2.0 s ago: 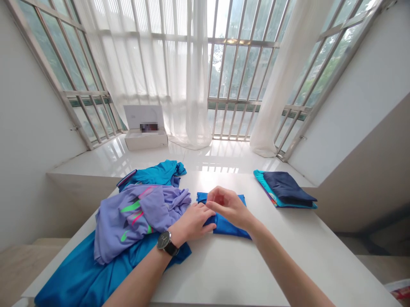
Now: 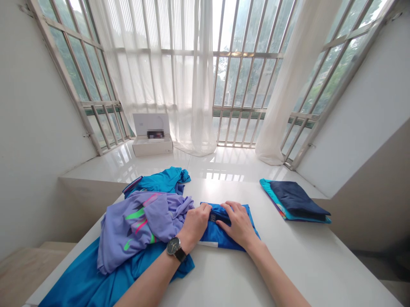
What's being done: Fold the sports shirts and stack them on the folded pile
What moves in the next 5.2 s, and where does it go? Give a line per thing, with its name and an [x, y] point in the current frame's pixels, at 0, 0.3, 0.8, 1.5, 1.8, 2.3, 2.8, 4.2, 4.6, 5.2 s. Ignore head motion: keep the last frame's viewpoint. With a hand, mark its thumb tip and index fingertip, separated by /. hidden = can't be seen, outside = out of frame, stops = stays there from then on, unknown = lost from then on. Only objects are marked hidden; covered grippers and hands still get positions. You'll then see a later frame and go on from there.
royal blue sports shirt with white print: [223, 232] [223, 229] [230, 228] [231, 229] [231, 230] [232, 231] [232, 231] [231, 229] stops
left hand: [207, 211]/[211, 210] [206, 211]/[211, 211] [208, 215]/[211, 214] [210, 218]/[210, 217] [211, 219]/[209, 218] [215, 219]/[208, 218] [216, 221]/[213, 223] [215, 221]/[212, 223] [218, 227]/[214, 227] [230, 242]/[223, 229]
right hand: [221, 219]/[220, 207] [231, 216]/[224, 206] [256, 218]/[244, 214] [256, 223]/[246, 220] [259, 228]/[247, 223] [255, 229]/[247, 225] [247, 227]/[246, 226] [250, 219]/[251, 224] [241, 219]/[237, 216] [246, 219]/[241, 220]

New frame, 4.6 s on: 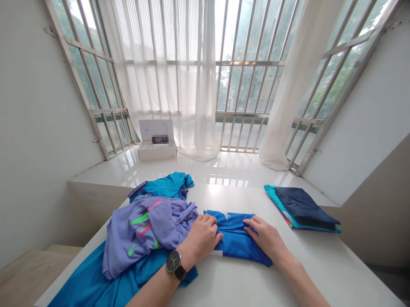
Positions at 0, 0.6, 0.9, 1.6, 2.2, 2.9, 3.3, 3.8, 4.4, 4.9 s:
left hand: [222, 234]/[218, 233] [235, 249]/[227, 236] [235, 250]/[227, 233] [233, 252]/[232, 238] [217, 231]/[215, 231] [202, 214]/[206, 212] [209, 214]/[210, 210] [208, 214]/[211, 214] [206, 221]/[207, 219] [206, 224]/[216, 229]
right hand: [246, 226]/[242, 223] [250, 226]/[245, 227] [252, 228]/[247, 230] [249, 232]/[246, 236] [244, 231]/[242, 235] stops

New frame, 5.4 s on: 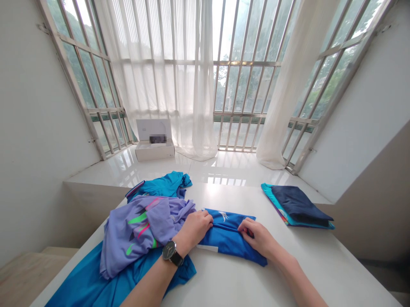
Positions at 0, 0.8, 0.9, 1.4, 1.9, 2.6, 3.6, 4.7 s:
royal blue sports shirt with white print: [229, 234] [229, 233] [229, 234] [231, 234] [232, 235] [230, 235] [233, 232] [246, 275]
left hand: [212, 223]/[212, 225] [210, 224]/[210, 228] [210, 225]/[210, 228] [225, 231]/[223, 220] [230, 242]/[230, 222] [221, 237]/[225, 221] [232, 258]/[233, 233] outside/[253, 276]
right hand: [244, 231]/[240, 234] [243, 230]/[241, 235] [244, 230]/[242, 235] [243, 230]/[244, 235] [237, 223]/[237, 225] [234, 232]/[242, 215] [239, 229]/[248, 214] [263, 276]/[264, 252]

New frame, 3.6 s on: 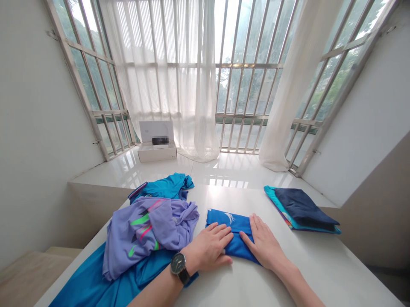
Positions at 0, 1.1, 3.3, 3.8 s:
royal blue sports shirt with white print: [235, 235] [248, 278] outside [238, 289]
left hand: [235, 262]/[236, 236] outside/[256, 282] unknown
right hand: [241, 232]/[251, 217] [267, 281]/[267, 257] [266, 286]/[261, 279] [267, 296]/[242, 285]

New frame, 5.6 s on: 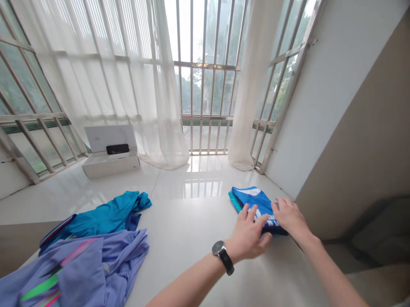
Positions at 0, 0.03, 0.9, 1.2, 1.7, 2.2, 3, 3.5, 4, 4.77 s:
royal blue sports shirt with white print: [261, 208] [258, 208] [243, 229] stops
purple sports shirt with neon print: [80, 273] [80, 273] [90, 272] [79, 283] [116, 272] [176, 259] [171, 269] [171, 272] [168, 273] [171, 269]
left hand: [272, 239]/[269, 219] [273, 248]/[273, 230] [80, 297]/[101, 290] [111, 277]/[117, 283] [159, 278]/[161, 239] [154, 260]/[151, 240] [149, 266]/[152, 257] [155, 269]/[159, 257] [149, 262]/[158, 250] [154, 255]/[160, 249]
right hand: [272, 204]/[275, 200] [268, 204]/[273, 200] [208, 222]/[213, 206] [159, 271]/[156, 251] [179, 243]/[177, 235] [215, 215]/[217, 210] [179, 262]/[180, 230] [175, 256]/[178, 252] [185, 237]/[185, 234] [169, 255]/[167, 249]

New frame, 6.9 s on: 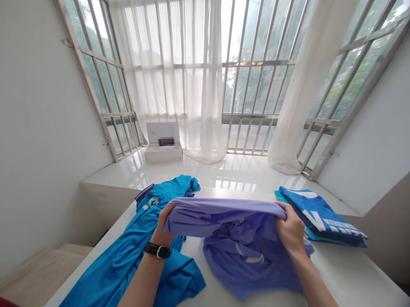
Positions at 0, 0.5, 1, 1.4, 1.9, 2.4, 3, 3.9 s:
purple sports shirt with neon print: [242, 237] [243, 234] [255, 241] [258, 265] [254, 272] [246, 256] [247, 261] [255, 287]
right hand: [278, 212]/[274, 203] [276, 212]/[273, 204] [323, 225]/[313, 211] [387, 217]/[373, 203] [333, 201]/[329, 210] unknown

